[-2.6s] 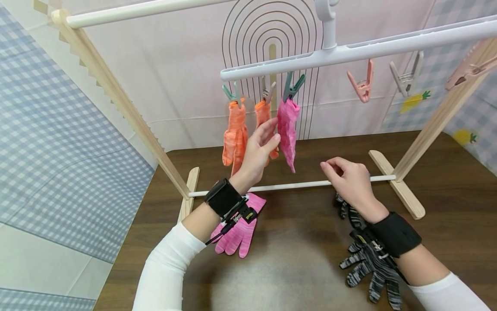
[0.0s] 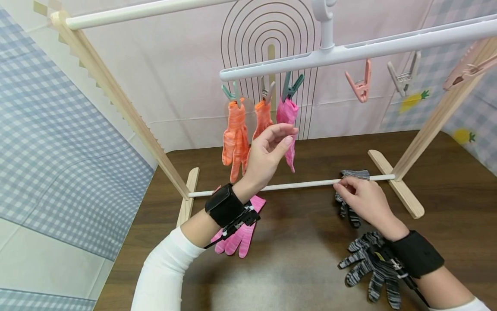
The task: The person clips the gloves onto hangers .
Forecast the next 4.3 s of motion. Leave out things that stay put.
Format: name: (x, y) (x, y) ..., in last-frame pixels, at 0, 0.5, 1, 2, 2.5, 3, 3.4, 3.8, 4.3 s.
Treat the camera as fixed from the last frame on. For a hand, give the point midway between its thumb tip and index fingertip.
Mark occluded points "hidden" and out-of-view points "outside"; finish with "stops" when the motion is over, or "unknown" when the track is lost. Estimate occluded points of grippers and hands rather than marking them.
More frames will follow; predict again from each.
left hand: (294, 134) (304, 128) (314, 121) (310, 126) (293, 139) (285, 144) (279, 149) (276, 156) (274, 165)
right hand: (336, 187) (339, 191) (340, 194) (332, 199) stops

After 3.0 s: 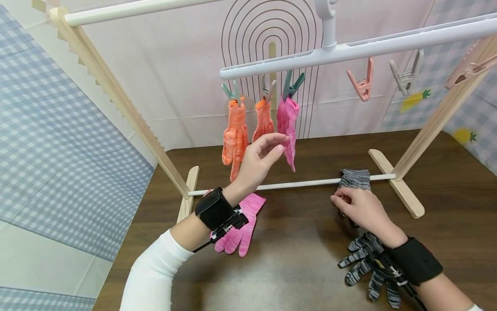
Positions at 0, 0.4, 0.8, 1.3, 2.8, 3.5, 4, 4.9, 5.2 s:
left hand: (286, 143) (279, 148) (277, 155) (274, 164) (263, 188) (256, 195) (253, 198) (257, 203) (260, 206)

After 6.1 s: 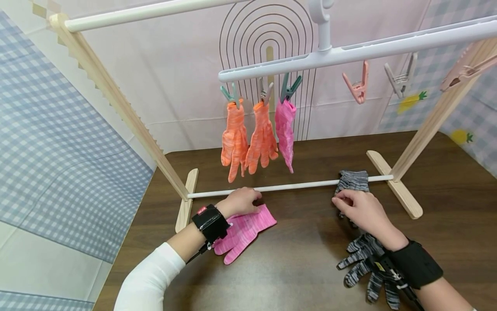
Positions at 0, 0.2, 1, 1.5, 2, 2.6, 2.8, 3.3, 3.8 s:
pink knit glove: (242, 231) (242, 231) (244, 235) (245, 233) (255, 230) (264, 225) (268, 223) (272, 222) (276, 222)
left hand: (262, 206) (260, 208) (259, 216) (260, 218) (271, 213) (279, 204) (281, 201) (282, 200) (285, 200)
right hand: (334, 200) (334, 200) (334, 201) (334, 201) (335, 199) (344, 187) (347, 181) (352, 167) (355, 147)

